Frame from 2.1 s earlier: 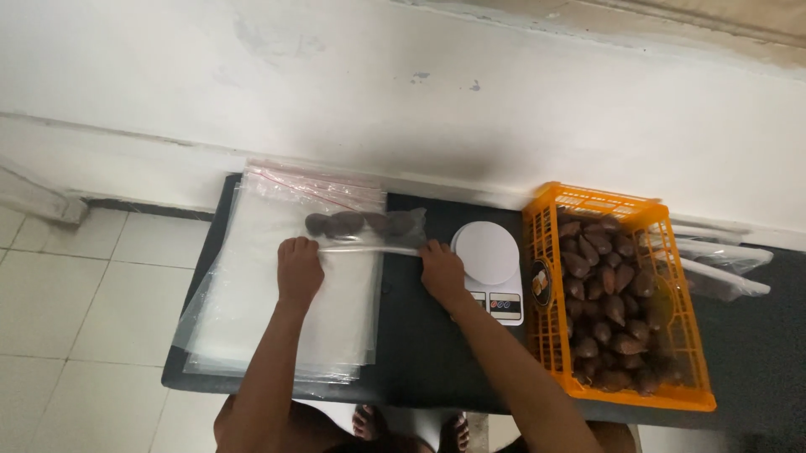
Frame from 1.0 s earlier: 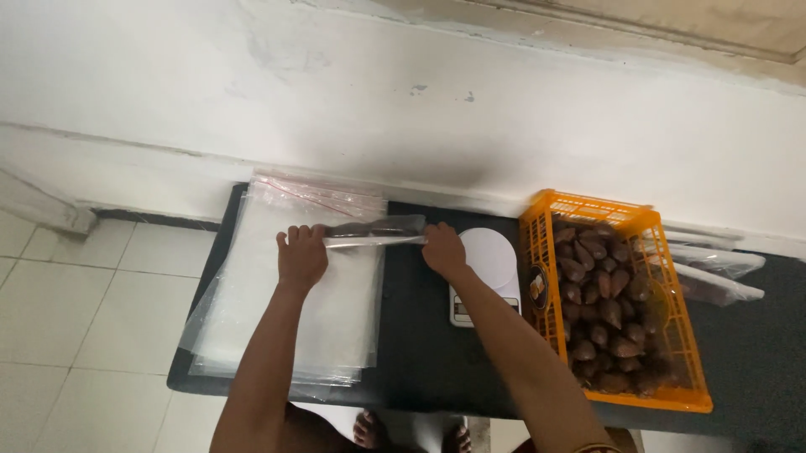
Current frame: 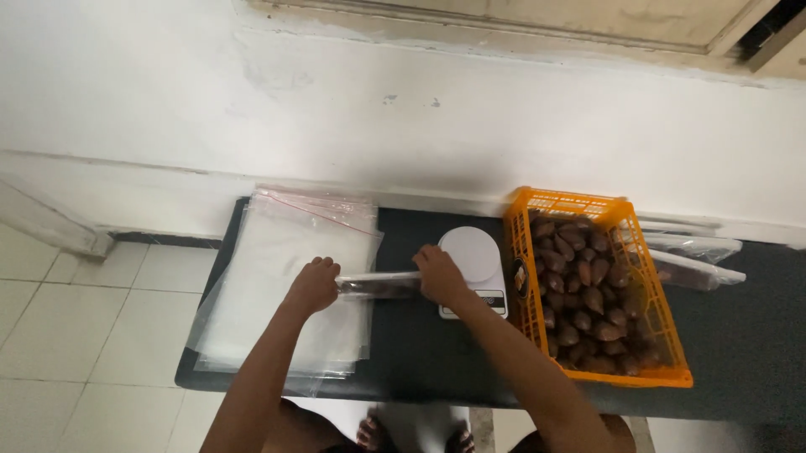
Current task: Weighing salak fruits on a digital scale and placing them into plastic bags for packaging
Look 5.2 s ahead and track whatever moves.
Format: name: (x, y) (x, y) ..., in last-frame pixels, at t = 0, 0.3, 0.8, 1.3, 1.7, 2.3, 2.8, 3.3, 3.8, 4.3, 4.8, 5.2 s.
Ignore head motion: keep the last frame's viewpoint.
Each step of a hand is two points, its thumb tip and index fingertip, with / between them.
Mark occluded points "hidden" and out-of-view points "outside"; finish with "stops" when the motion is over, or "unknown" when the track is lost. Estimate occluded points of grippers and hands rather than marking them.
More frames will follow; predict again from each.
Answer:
clear plastic bag filled with salak: (378, 284) (374, 286) (387, 288) (476, 273) (667, 284) (708, 287) (694, 277) (688, 273) (685, 266) (682, 262) (695, 265) (695, 265)
left hand: (330, 283)/(336, 276) (334, 286)/(333, 278) (376, 286)/(373, 280) (466, 272)/(467, 253) (653, 290)/(678, 278) (684, 287)/(696, 285) (674, 281)/(684, 264) (666, 304)/(655, 301) (665, 300)/(654, 297) (665, 297)/(659, 293) (668, 285)/(677, 274) (551, 266)/(559, 250)
right hand: (424, 270)/(416, 259) (395, 282)/(388, 276) (402, 282)/(399, 279) (521, 260)/(508, 263) (701, 293)/(692, 277) (737, 292)/(730, 289) (711, 275)/(711, 266) (654, 294)/(715, 280) (652, 285)/(711, 271) (650, 285)/(707, 268) (671, 279)/(704, 269) (563, 264)/(580, 240)

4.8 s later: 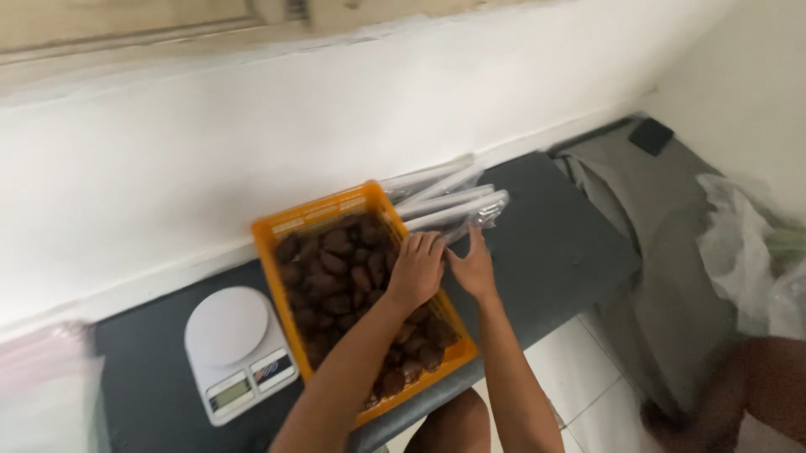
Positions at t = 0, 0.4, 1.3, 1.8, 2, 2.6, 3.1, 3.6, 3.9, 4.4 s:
brown salak fruit: hidden hidden hidden hidden hidden hidden (286, 332) (224, 381) (233, 382) (195, 342)
left hand: (438, 259)/(440, 245) (320, 301)/(321, 279) (248, 410)/(215, 379) (245, 415)/(215, 385) (246, 410)/(220, 380) (240, 412)/(219, 384) (237, 419)/(216, 391) (228, 390)/(208, 366) (249, 378)/(249, 357) (207, 347)/(197, 346)
right hand: (442, 249)/(467, 224) (328, 295)/(337, 259) (286, 350)/(277, 318) (357, 294)/(359, 278) (333, 315)/(334, 288) (336, 319)/(339, 292) (283, 330)/(297, 299) (254, 376)/(233, 358) (263, 378)/(239, 364) (254, 369)/(246, 347)

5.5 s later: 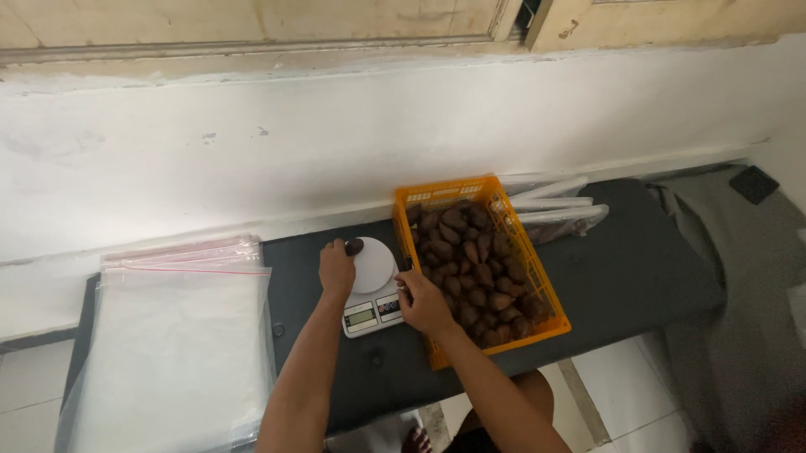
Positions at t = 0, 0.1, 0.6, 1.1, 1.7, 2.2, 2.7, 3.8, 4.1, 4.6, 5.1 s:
brown salak fruit: hidden hidden hidden hidden hidden (481, 291) (400, 297) (342, 264) stops
left hand: (349, 255)/(343, 252) (349, 256)/(343, 253) (393, 260)/(393, 251) (433, 301)/(422, 276) (438, 309)/(425, 282) (433, 329)/(425, 300) (400, 312)/(390, 284) (357, 268)/(332, 268) (356, 269)/(330, 264) (351, 269)/(331, 256) (347, 271)/(335, 256)
right hand: (400, 289)/(395, 279) (399, 288)/(393, 279) (403, 286)/(398, 278) (467, 274)/(470, 263) (462, 318)/(464, 302) (492, 284)/(481, 276) (404, 292)/(403, 285) (422, 293)/(418, 261) stops

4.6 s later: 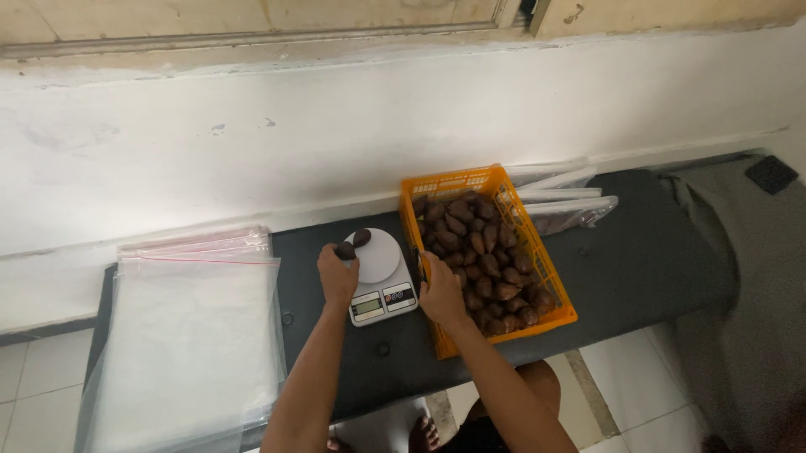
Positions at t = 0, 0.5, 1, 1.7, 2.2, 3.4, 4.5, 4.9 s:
brown salak fruit: hidden hidden hidden hidden hidden (515, 274) (378, 240) (375, 238)
left hand: (356, 259)/(336, 247) (352, 261)/(340, 246) (383, 261)/(377, 243) (446, 302)/(448, 277) (451, 308)/(453, 305) (448, 324)/(454, 319) (331, 347)/(323, 308) (338, 351)/(326, 308)
right hand: (426, 281)/(421, 251) (426, 283)/(421, 253) (424, 281)/(422, 252) (523, 278)/(526, 254) (499, 287)/(509, 257) (512, 265)/(505, 260) (381, 237)/(377, 228) (377, 234)/(375, 227)

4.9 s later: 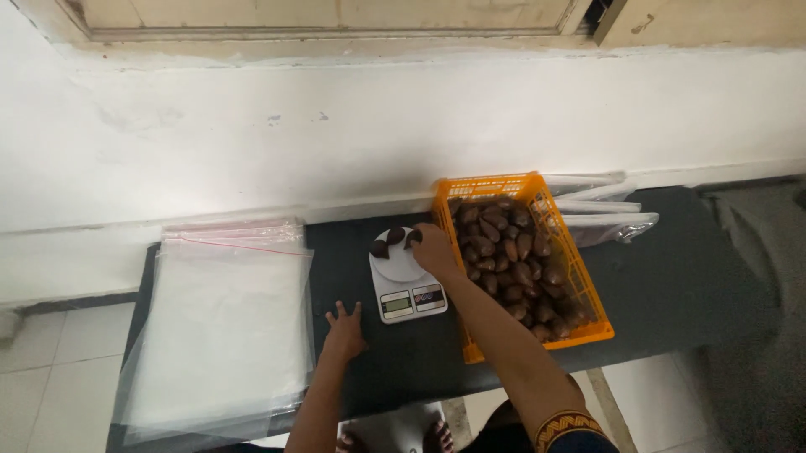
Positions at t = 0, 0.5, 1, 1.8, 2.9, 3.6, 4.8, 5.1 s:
brown salak fruit: hidden hidden (510, 293) (487, 301) (389, 272) (389, 263) stops
left hand: (367, 348)/(357, 304) (365, 339)/(357, 316) (498, 330)/(496, 320) (491, 316)/(489, 297) (386, 272)/(383, 272) (401, 272)/(377, 270) (487, 344)/(493, 331) (484, 344)/(494, 331)
right hand: (416, 235)/(413, 228) (511, 267)/(513, 257) (511, 299)/(514, 285) (493, 293)/(496, 283) (450, 308)/(446, 292) (450, 307)/(445, 294) (545, 289)/(549, 280) (526, 304)/(534, 288)

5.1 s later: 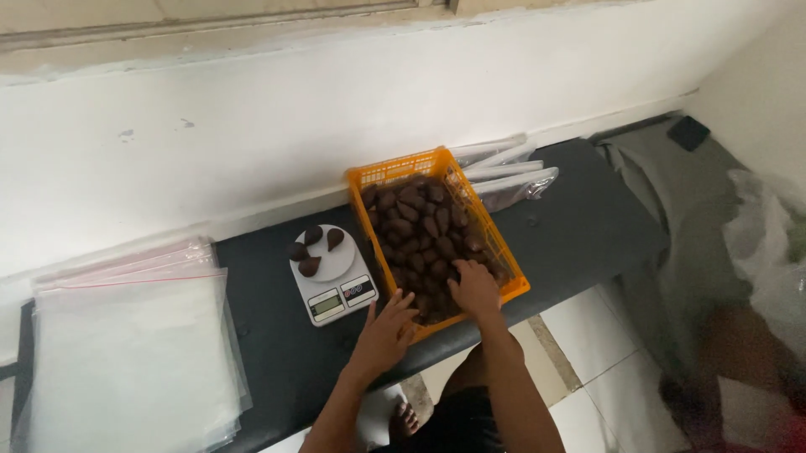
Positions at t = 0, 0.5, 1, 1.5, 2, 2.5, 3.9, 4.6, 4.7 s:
brown salak fruit: hidden hidden hidden (475, 261) (423, 268) (335, 268) (320, 264) stops
empty clear zip bag with red seal: (131, 370) (131, 370) (131, 370) (131, 370) (131, 370) (131, 370) (124, 387) (120, 407) (166, 405)
left hand: (411, 329)/(419, 314) (414, 330)/(421, 316) (414, 329)/(420, 316) (414, 329)/(420, 319) (406, 341)/(415, 317) (283, 428)/(282, 409) (205, 393)/(198, 391) (192, 405)/(186, 393) (244, 413)/(239, 398)
right hand: (449, 280)/(455, 263) (457, 273)/(465, 259) (480, 281)/(486, 270) (489, 260)/(484, 247) (432, 281)/(434, 264) (348, 279)/(330, 262) (362, 294)/(358, 286) (330, 309)/(329, 296) (287, 318)/(299, 306)

